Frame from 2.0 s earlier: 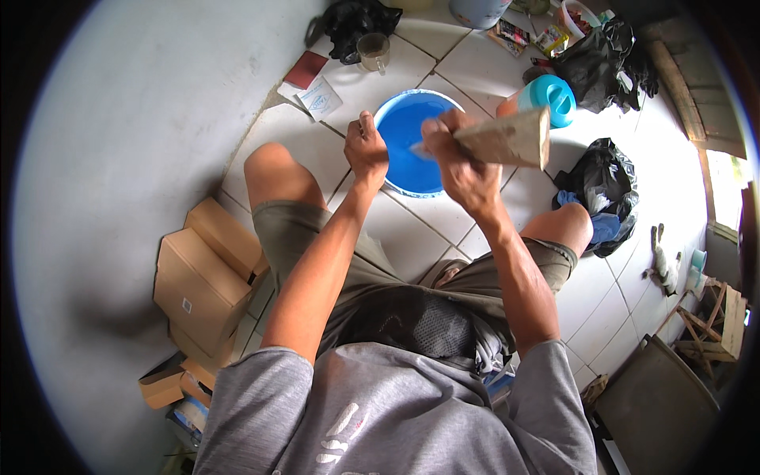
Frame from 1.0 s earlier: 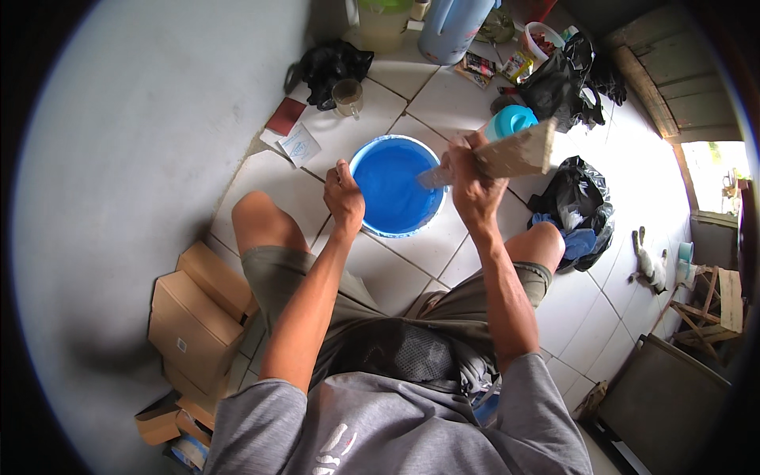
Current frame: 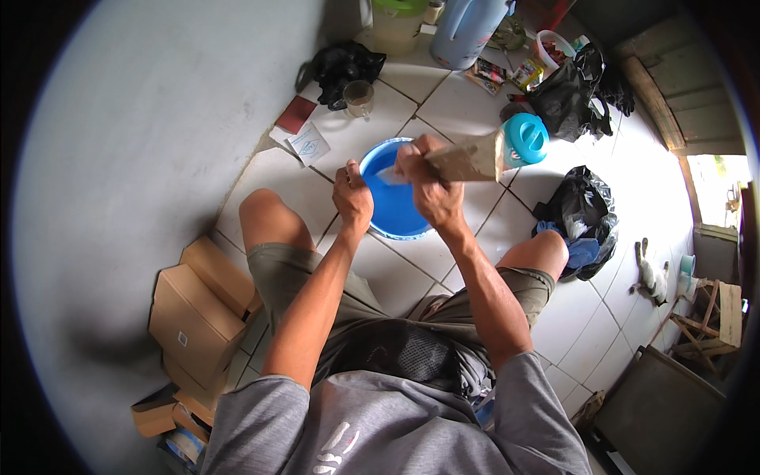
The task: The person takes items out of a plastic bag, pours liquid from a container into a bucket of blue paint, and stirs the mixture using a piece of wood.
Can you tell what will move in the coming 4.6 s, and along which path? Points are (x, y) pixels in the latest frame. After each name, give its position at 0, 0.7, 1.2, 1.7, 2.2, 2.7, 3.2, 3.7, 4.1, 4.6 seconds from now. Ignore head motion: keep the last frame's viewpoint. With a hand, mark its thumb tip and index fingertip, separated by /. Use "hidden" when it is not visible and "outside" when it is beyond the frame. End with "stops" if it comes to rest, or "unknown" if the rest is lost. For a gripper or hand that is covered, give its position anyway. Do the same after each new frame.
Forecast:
wooden stirring stick: (442, 165) (467, 179) (493, 167) (441, 182) (473, 164) (450, 172) (498, 155) (515, 170) (508, 182) (532, 195)
right hand: (406, 153)/(413, 165) (438, 159)/(436, 172) (470, 148)/(464, 162) (403, 169)/(405, 178) (441, 150)/(441, 164) (412, 162)/(417, 172) (483, 135)/(477, 153) (517, 142)/(510, 159) (518, 154)/(514, 169) (542, 164)/(540, 185)

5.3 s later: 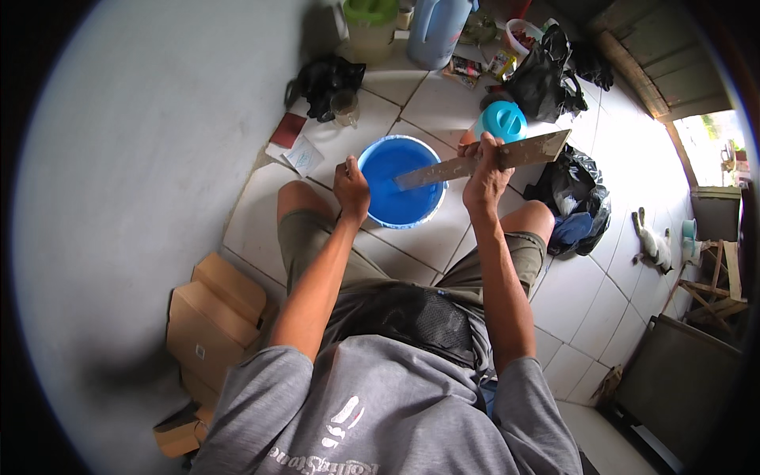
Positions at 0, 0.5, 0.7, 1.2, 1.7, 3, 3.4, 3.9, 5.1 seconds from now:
wooden stirring stick: (482, 163) (464, 183) stops
left hand: (356, 160)/(354, 163) (353, 160)/(357, 166) (352, 163)/(357, 169) (362, 175)/(364, 178) stops
right hand: (485, 135)/(480, 149) (469, 181)/(453, 188) (421, 51)/(397, 70) (422, 27)/(410, 30) (408, 23)/(416, 21) (400, 30)/(399, 8) (405, 41)/(410, 27) (404, 46)/(414, 40) (408, 53)/(405, 56)

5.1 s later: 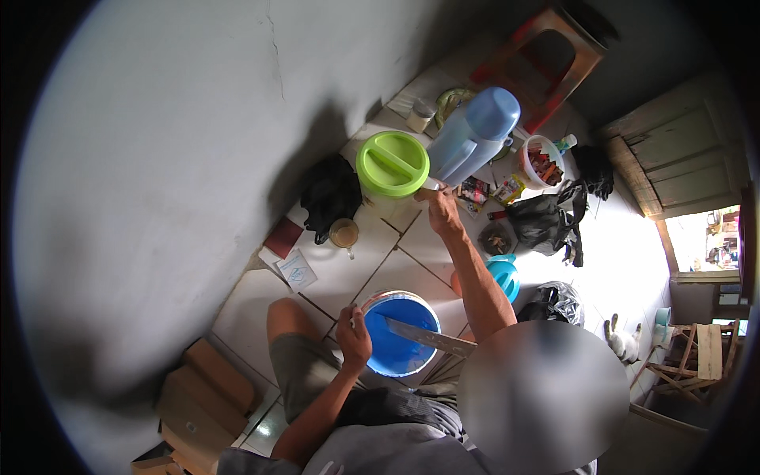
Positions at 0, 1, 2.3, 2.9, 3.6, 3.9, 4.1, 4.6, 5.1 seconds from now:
pitcher with green lid: (393, 175) (506, 329) (457, 372) (473, 376) (467, 228) (420, 188) (408, 183) (405, 168) (389, 161)
bucket of blue paint: (398, 334) (400, 320) (402, 319) (402, 314) (403, 322) (405, 328) (402, 330) (401, 332) (407, 329)
left hand: (357, 311)/(359, 309) (356, 292)/(358, 291) (362, 294)/(355, 281) (357, 290)/(351, 278) (360, 298)/(356, 288) (363, 302)/(361, 297) (357, 301)/(361, 299) (358, 306)/(360, 300) (364, 302)/(366, 301)
right hand: (422, 193)/(418, 193) (534, 389)/(529, 391) (475, 410)/(472, 407) (491, 429)/(492, 422) (496, 312)/(501, 310) (460, 219)/(450, 218) (449, 200)/(436, 200) (440, 186)/(428, 189) (434, 167)/(430, 167)

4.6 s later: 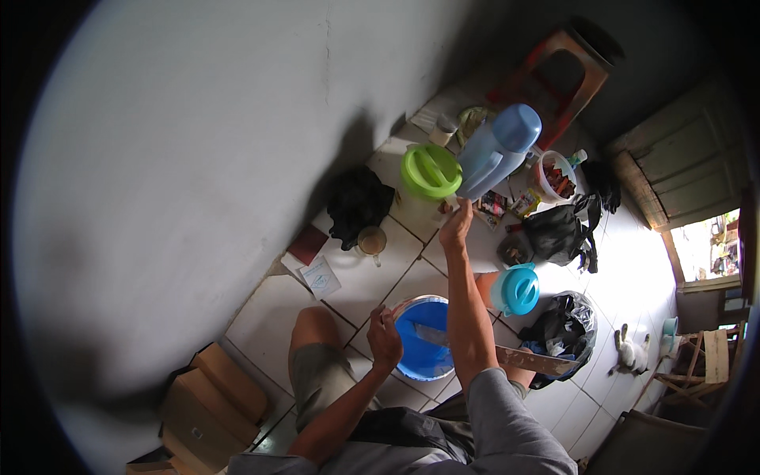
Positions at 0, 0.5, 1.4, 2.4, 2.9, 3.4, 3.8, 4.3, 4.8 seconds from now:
wooden stirring stick: (499, 354) (499, 354) (499, 338) (482, 322) (464, 322) (443, 344) (479, 334) (479, 338) (506, 347)
pitcher with green lid: (427, 182) (410, 177) stops
bucket of blue paint: (426, 338) (432, 336) (423, 323) (430, 325) (435, 329) (433, 326) (430, 324) (429, 326) (419, 332)
left hand: (385, 312)/(385, 308) (392, 308)/(391, 308) (379, 295)/(376, 287) (393, 292)/(402, 292) (402, 298)/(408, 295) (404, 299)/(408, 290) (398, 296)/(403, 292) (410, 303)/(389, 309) (406, 303)/(384, 310)
right hand: (464, 197)/(453, 199) (459, 179)/(454, 179) (483, 318)/(475, 317) (489, 279)/(488, 293) (475, 273)/(473, 289) (463, 292)/(457, 304) (487, 289)/(481, 303) (492, 290)/(483, 302) (490, 328)/(489, 316)

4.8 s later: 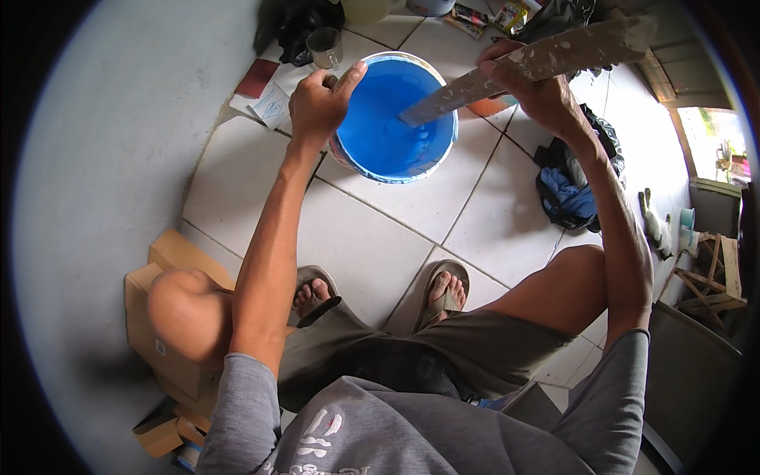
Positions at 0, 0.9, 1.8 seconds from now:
wooden stirring stick: (520, 69) (541, 88) (515, 98)
bucket of blue paint: (393, 118) (412, 123) (413, 125)
left hand: (365, 70)/(340, 96) (391, 66)/(368, 92) (383, 69)/(360, 94)
right hand: (489, 64)/(483, 58) (499, 82)/(495, 76) (476, 97)/(471, 91)

